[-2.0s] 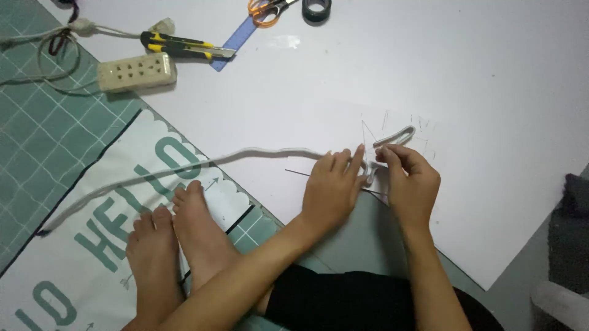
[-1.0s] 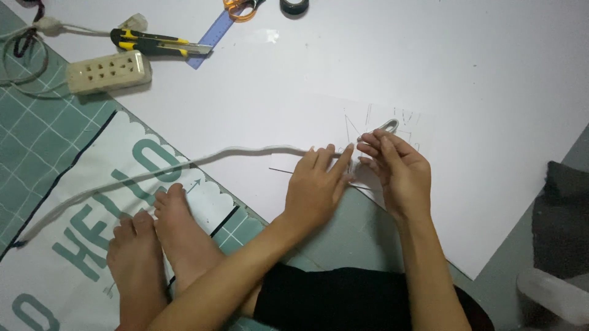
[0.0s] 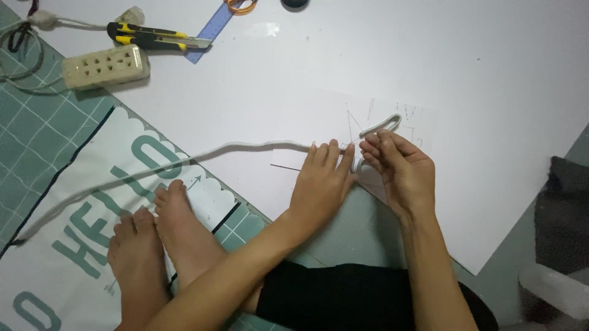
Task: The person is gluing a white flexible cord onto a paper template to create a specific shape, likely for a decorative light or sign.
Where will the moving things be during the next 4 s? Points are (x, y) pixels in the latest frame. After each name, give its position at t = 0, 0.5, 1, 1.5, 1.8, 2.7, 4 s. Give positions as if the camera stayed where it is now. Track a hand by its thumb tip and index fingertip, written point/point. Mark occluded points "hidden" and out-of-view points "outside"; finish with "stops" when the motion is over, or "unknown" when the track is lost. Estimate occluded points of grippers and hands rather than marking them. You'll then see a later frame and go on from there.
left hand: (356, 174)/(353, 145) (359, 177)/(352, 146) (357, 173)/(353, 147) (356, 168)/(352, 147) (359, 170)/(352, 147) (359, 167)/(353, 146) (353, 153)/(345, 140)
right hand: (389, 141)/(382, 133) (388, 142)/(383, 135) (389, 141)/(380, 135) (389, 135)/(381, 133) (382, 139)/(387, 134) (398, 135)/(402, 136) (417, 139)/(407, 130)

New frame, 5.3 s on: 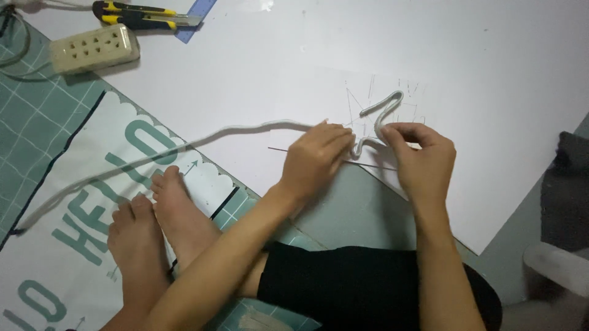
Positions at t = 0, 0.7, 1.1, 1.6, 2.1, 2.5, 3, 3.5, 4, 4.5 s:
white flexible cord: (272, 121) (279, 123) (288, 123) (293, 119) (281, 115) (278, 108) (275, 110) (280, 109) stops
paper template with star sketch: (352, 116) (352, 116) (352, 116) (352, 116) (360, 120) (356, 128) stops
left hand: (353, 144)/(353, 137) (373, 143)/(369, 132) (421, 114)/(415, 76) (422, 112)/(415, 80) (378, 125)/(378, 117) (376, 122)/(378, 121) (386, 132)/(384, 129) (383, 132)/(383, 129) (376, 148)/(378, 145) (349, 135)/(348, 129)
right hand: (382, 131)/(390, 129) (406, 109)/(416, 82) (433, 92)/(441, 98) (441, 93)/(442, 92) (392, 114)/(398, 103) (401, 123)/(396, 115) (405, 126)/(410, 119) (403, 128)/(400, 124) (403, 118)/(406, 110) (379, 148)/(381, 142)

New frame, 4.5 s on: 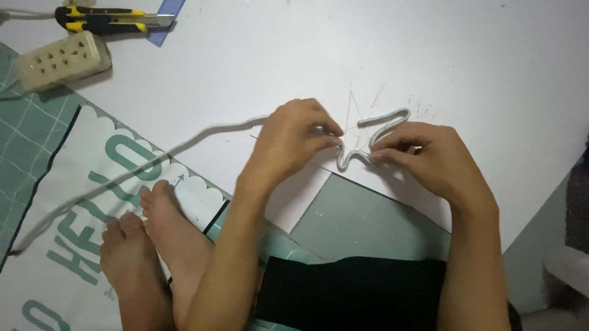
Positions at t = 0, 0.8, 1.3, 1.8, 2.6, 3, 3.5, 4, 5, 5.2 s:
white flexible cord: (262, 119) (303, 126) (310, 132) (298, 142) (299, 134) stops
paper template with star sketch: (350, 131) (342, 138) (340, 137) (332, 135) (346, 132) stops
translucent white glue bottle: (568, 269) (568, 269) (568, 269) (568, 269) outside outside (431, 70) (399, 69) (374, 79) (368, 80)
left hand: (339, 146)/(337, 139) (309, 120)/(310, 116) (302, 134)/(306, 125) (307, 127)/(289, 127) (300, 148)/(305, 155) (261, 158)/(271, 150) (264, 155)/(269, 159) (278, 124)/(293, 112) (319, 99)/(323, 94) (317, 96)/(319, 97)
right hand: (375, 158)/(376, 150) (375, 146)/(378, 143) (377, 134)/(376, 126) (393, 118)/(392, 121) (566, 253)/outside (579, 226)/outside (392, 89)/(466, 41) (364, 91)/(423, 37) (345, 107)/(389, 50) (338, 107)/(383, 46)

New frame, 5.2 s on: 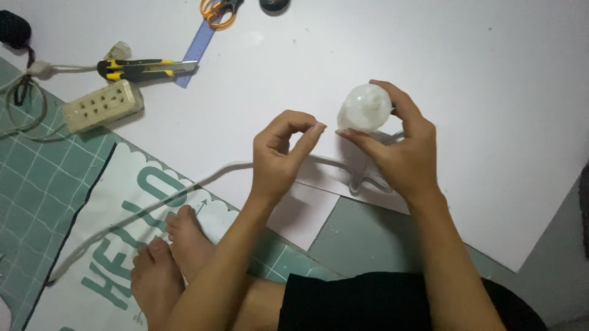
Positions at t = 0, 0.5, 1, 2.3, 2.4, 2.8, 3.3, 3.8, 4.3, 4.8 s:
translucent white glue bottle: (364, 109) (354, 119) (357, 116) (356, 115) (350, 120) (333, 129) (319, 135) stops
left hand: (319, 127)/(320, 128) (319, 129)/(318, 125) (309, 133)/(302, 143) (322, 128)/(320, 118) (321, 130)/(320, 105) (330, 158)/(331, 104) (308, 134)/(327, 115) (310, 129)/(327, 114) (311, 130)/(330, 116) (306, 128)/(327, 115)
right hand: (339, 134)/(373, 82) (330, 142)/(356, 91) (331, 139)/(359, 88) (336, 148)/(356, 93) (332, 152)/(351, 97) (334, 163)/(344, 99) (393, 111)/(396, 109) (394, 108)/(395, 105) (404, 102)/(397, 100) (405, 103)/(398, 100)

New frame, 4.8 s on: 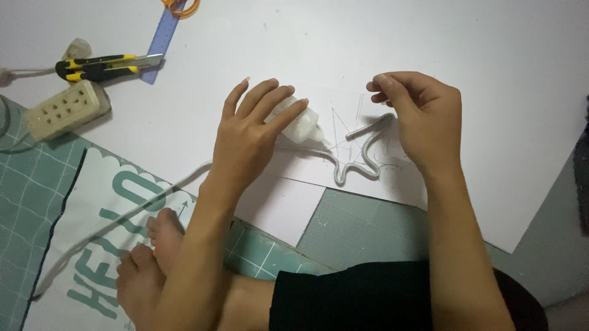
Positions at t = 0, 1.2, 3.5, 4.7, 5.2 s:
white flexible cord: (294, 148) (294, 148) (294, 148) (228, 146) (222, 132)
paper template with star sketch: (339, 141) (339, 141) (339, 141) (322, 147) (314, 140)
translucent white glue bottle: (294, 121) (295, 121) outside (583, 274) (583, 274)
left hand: (282, 117)/(303, 102) (283, 118)/(307, 104) (228, 270)/(214, 253) (251, 154)/(228, 150) (252, 149)/(221, 136)
right hand: (384, 82)/(376, 79) (381, 80)/(376, 78) outside/(561, 62) (357, 96)/(358, 112) (366, 93)/(362, 109)

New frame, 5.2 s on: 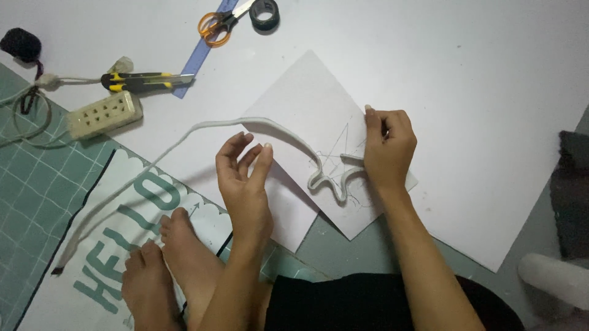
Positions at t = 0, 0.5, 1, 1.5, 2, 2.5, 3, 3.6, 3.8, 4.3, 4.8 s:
white flexible cord: (261, 120) (261, 122) (268, 130) (289, 113) (287, 106) (267, 115) (256, 108) (316, 85) (325, 97) (320, 107) (323, 101)
paper template with star sketch: (324, 145) (324, 153) (330, 157) (327, 154) (327, 154) (327, 154) (327, 154) (327, 154) (327, 154) (322, 150) (322, 148)
left hand: (271, 146)/(243, 134) (270, 141)/(251, 132) (305, 160)/(288, 140) (325, 172)/(316, 136) (323, 174)/(316, 154) (327, 174)/(310, 165) (317, 170)/(303, 167) (316, 172)/(306, 165) (320, 174)/(306, 168) (320, 172)/(306, 151) (315, 170)/(308, 162)
right hand: (372, 107)/(368, 121) (362, 112)/(362, 123) (356, 117)/(363, 114) (356, 118)/(363, 114) (354, 118)/(361, 113) (352, 117)/(355, 110) (313, 116)/(298, 124) (323, 139)/(324, 145) (324, 149)/(320, 152) (312, 165)/(309, 160) (333, 158)/(319, 156)

